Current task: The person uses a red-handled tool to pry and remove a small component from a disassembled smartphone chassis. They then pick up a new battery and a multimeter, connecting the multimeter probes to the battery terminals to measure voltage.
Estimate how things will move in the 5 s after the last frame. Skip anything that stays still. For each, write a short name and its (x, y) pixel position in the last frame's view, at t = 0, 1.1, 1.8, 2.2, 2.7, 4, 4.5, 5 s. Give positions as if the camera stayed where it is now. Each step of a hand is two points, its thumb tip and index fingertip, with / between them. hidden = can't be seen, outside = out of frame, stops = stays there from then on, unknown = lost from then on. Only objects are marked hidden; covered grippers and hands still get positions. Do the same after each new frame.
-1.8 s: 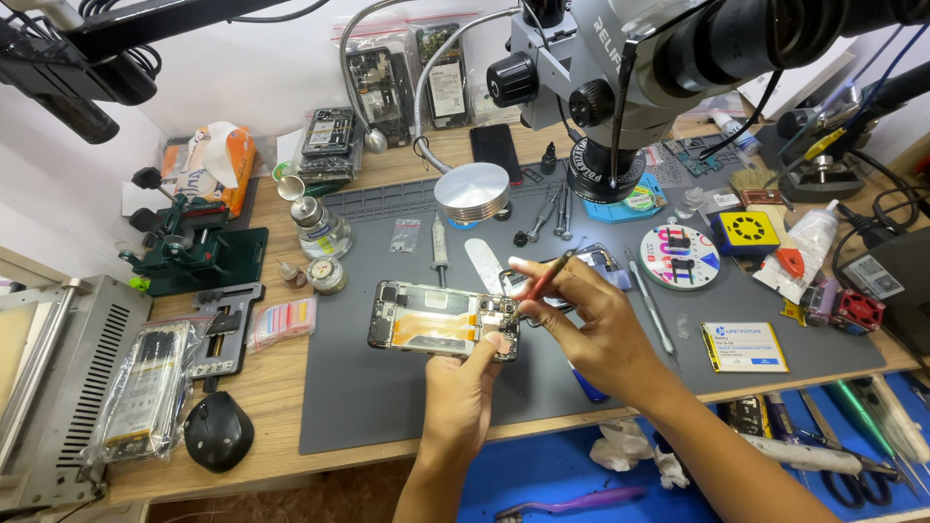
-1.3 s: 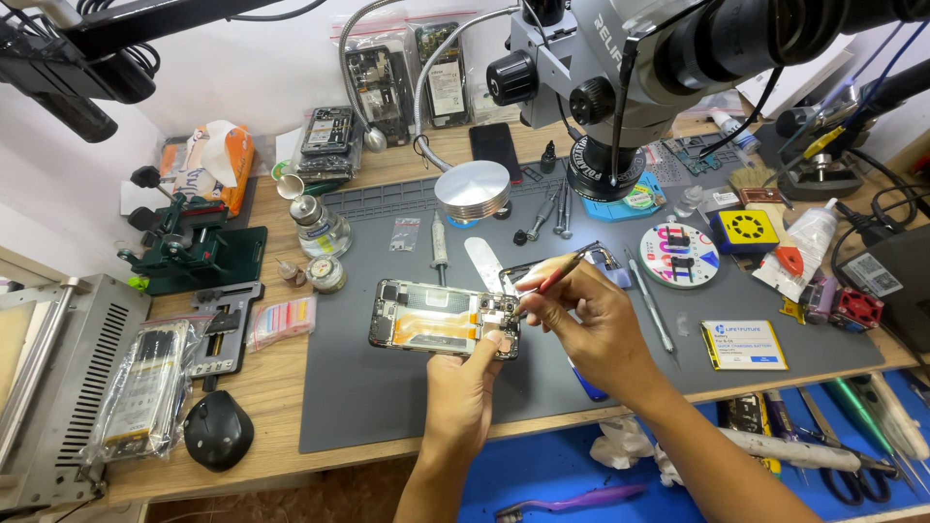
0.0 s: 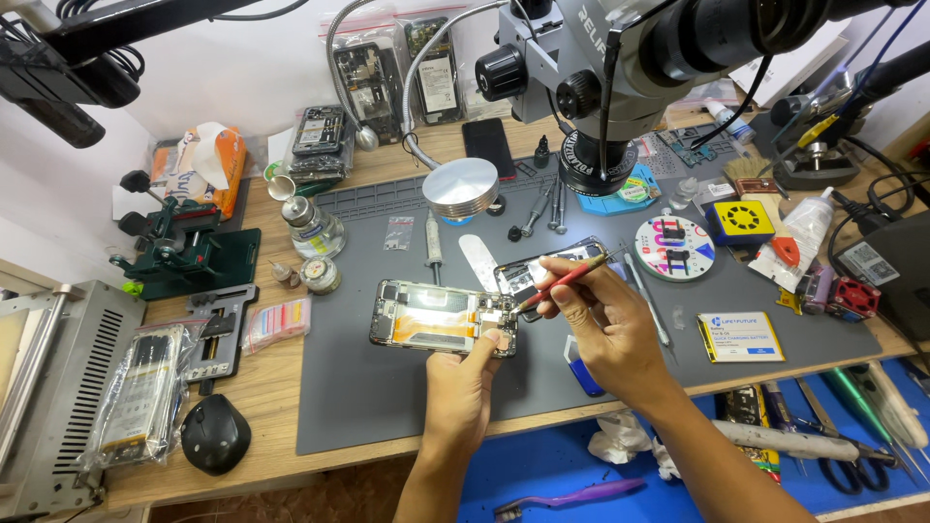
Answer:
disassembled smartphone chassis with orange flex cable: (442, 318) (421, 320) (423, 320) (422, 316) (473, 307) (450, 312) (441, 317) (442, 317)
red-handled pry tool: (561, 282) (532, 469) (647, 280) (658, 304) stops
curved metal tweezers: hidden hidden hidden hidden hidden (692, 384) (602, 334) (578, 317)
left hand: (496, 332)/(500, 334) (475, 328)/(460, 305) (473, 327)/(460, 307) (477, 326)/(459, 299) (529, 322)/(501, 288) (500, 322)/(496, 304) (488, 322)/(484, 307) (491, 322)/(491, 313)
right hand: (560, 290)/(546, 265) (557, 466)/(561, 460) (648, 294)/(655, 294) (787, 307)/(780, 299) (714, 463)/(751, 478) (733, 403)/(699, 398) (611, 336)/(587, 312) (572, 325)/(566, 308)

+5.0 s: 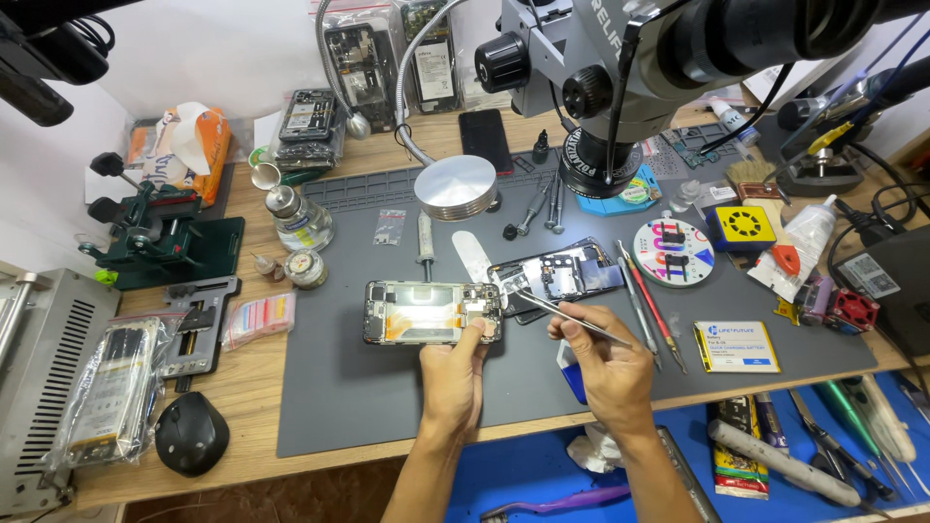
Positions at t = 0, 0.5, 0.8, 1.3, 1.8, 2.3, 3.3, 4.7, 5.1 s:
curved metal tweezers: (573, 320) (559, 327) (559, 327) (558, 327) (559, 328) (557, 330) (517, 300) (517, 299) (516, 313)
left hand: (482, 319)/(482, 310) (482, 320)/(478, 306) (483, 321)/(479, 314) (486, 321)/(482, 318) (486, 321)/(482, 316) (486, 321)/(483, 315) (490, 323)/(491, 304) (496, 311)/(504, 301) (505, 316)/(515, 314)
right hand: (565, 327)/(560, 309) (555, 335)/(550, 322) (556, 334)/(549, 320) (553, 334)/(547, 320) (554, 334)/(547, 322) (551, 335)/(545, 323) (507, 314)/(510, 315) (505, 307)/(518, 310) (511, 310)/(519, 311)

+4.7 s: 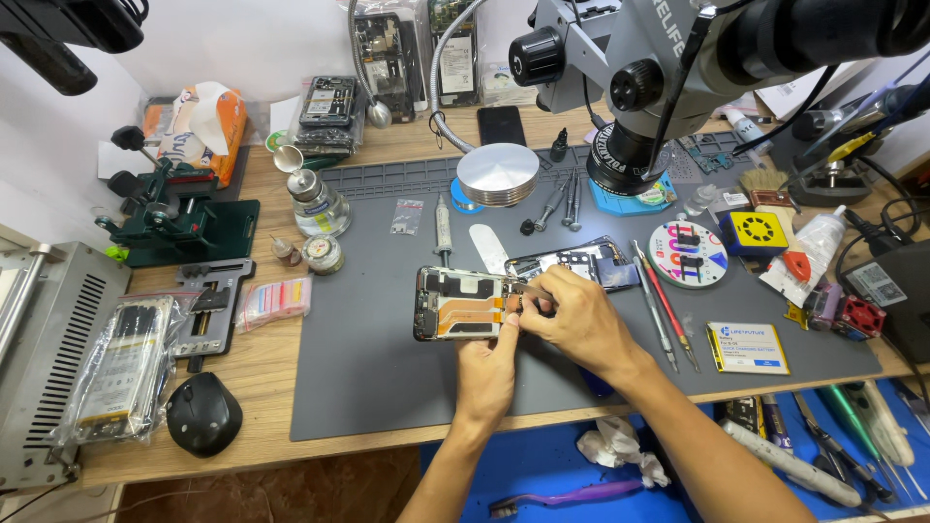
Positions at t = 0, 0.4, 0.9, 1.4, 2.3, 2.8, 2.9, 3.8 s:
left hand: (517, 305)/(523, 295) (525, 309)/(533, 308) (521, 307)/(526, 297) (518, 302)/(527, 298) (523, 308)/(532, 309) (519, 308)/(527, 300) (517, 311)/(525, 300) (526, 311)/(537, 318)

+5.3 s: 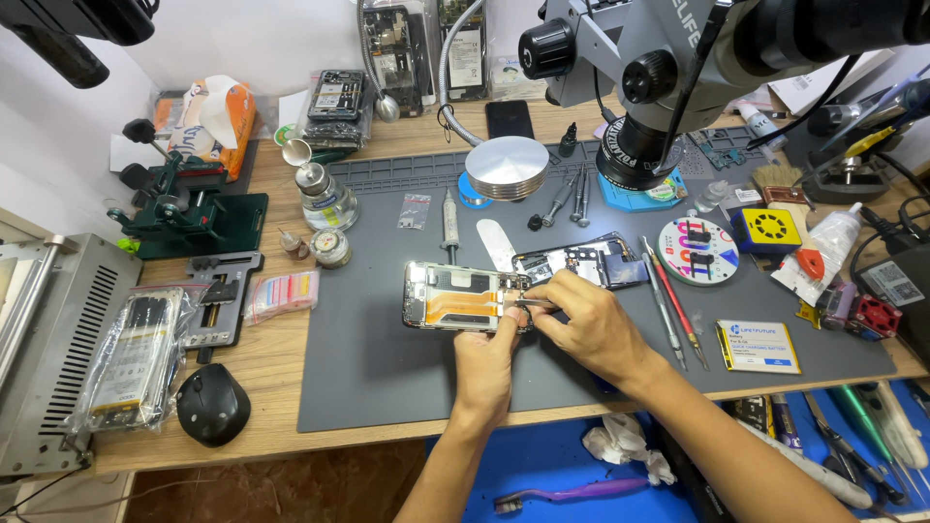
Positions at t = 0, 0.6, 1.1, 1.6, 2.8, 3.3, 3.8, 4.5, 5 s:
curved metal tweezers: (541, 301) (534, 301) (532, 306) (538, 299) (527, 293) (527, 291) (527, 296) (533, 304) (560, 288)
left hand: (518, 305)/(526, 317) (520, 304)/(525, 314) (517, 306)/(521, 311) (517, 311)/(518, 310) (510, 308)/(513, 312) (512, 310)/(516, 307) (512, 308)/(513, 311) (510, 309)/(511, 308) (509, 309)/(506, 301)
right hand: (530, 304)/(529, 301) (529, 305)/(533, 299) (533, 308)/(533, 303) (527, 305)/(525, 299) (520, 301)/(533, 299) (522, 305)/(537, 299) (528, 307)/(526, 297) (532, 311)/(527, 304) (550, 294)/(546, 287)

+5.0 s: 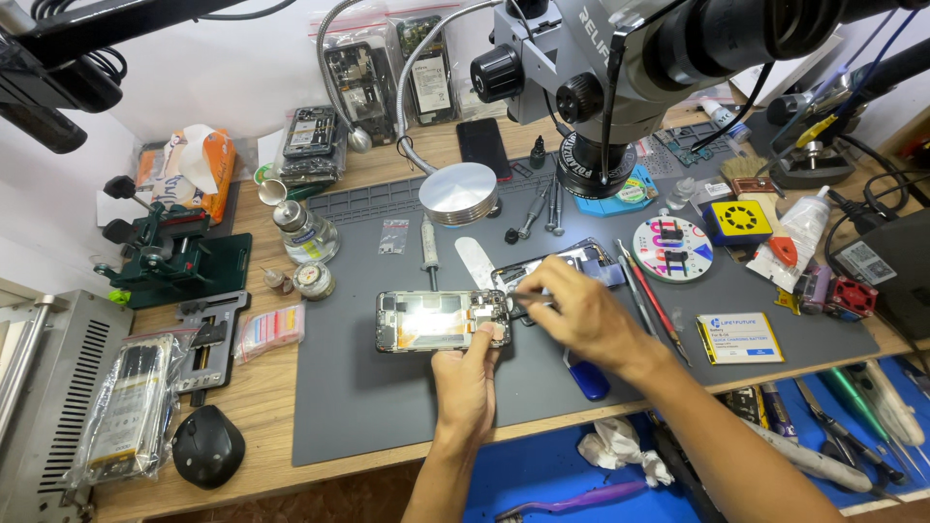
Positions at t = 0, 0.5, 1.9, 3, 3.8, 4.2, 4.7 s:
disassembled smartphone chassis with orange flex cable: (442, 321) (437, 326) (439, 323) (435, 332) (484, 343) (471, 342) (470, 347)
curved metal tweezers: (536, 298) (568, 285) (594, 268) (641, 344) stops
left hand: (492, 322)/(489, 315) (483, 326)/(482, 314) (487, 327)/(481, 310) (500, 345)/(499, 313) (485, 338)/(492, 311) (462, 321)/(467, 295) (467, 318)/(479, 301)
right hand: (528, 305)/(524, 298) (558, 293)/(564, 287) (585, 273)/(587, 270) (519, 332)/(498, 327) (534, 294)/(516, 284) (506, 337)/(496, 307) (504, 343)/(495, 314)

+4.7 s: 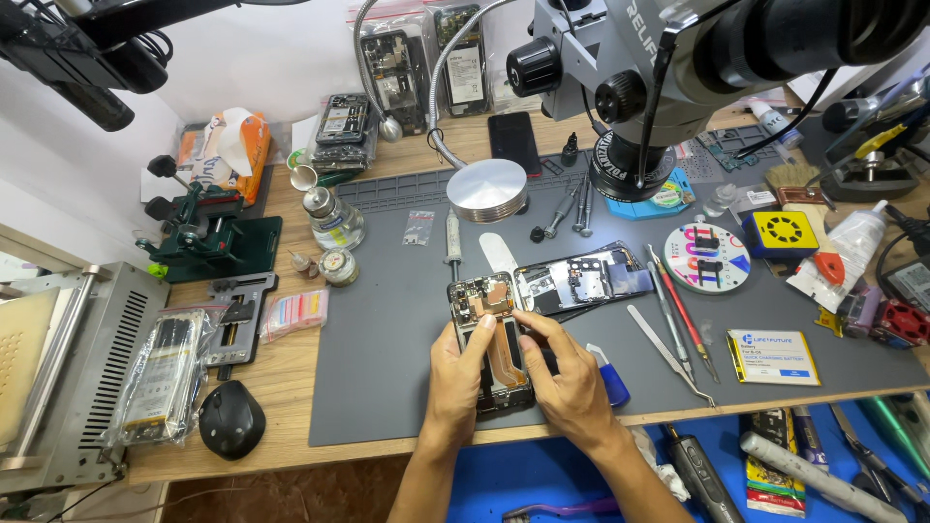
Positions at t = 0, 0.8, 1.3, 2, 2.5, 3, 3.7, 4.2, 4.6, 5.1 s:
disassembled smartphone chassis with orange flex cable: (491, 344) (495, 343) (491, 347) (500, 351) (493, 338) (483, 326) (493, 330) (496, 325) (486, 328) (495, 326)
left hand: (490, 315)/(503, 299) (489, 324)/(502, 299) (487, 313)/(502, 295) (500, 324)/(506, 310) (505, 329)/(504, 301) (494, 338)/(486, 321) stops
right hand: (526, 343)/(519, 313) (529, 348)/(508, 327) (526, 351)/(505, 331) (532, 336)/(524, 319) (525, 292)/(523, 300) (507, 289)/(509, 296) (513, 297)/(516, 303) (518, 300)/(521, 306) (521, 292)/(519, 296) (519, 296)/(522, 304)

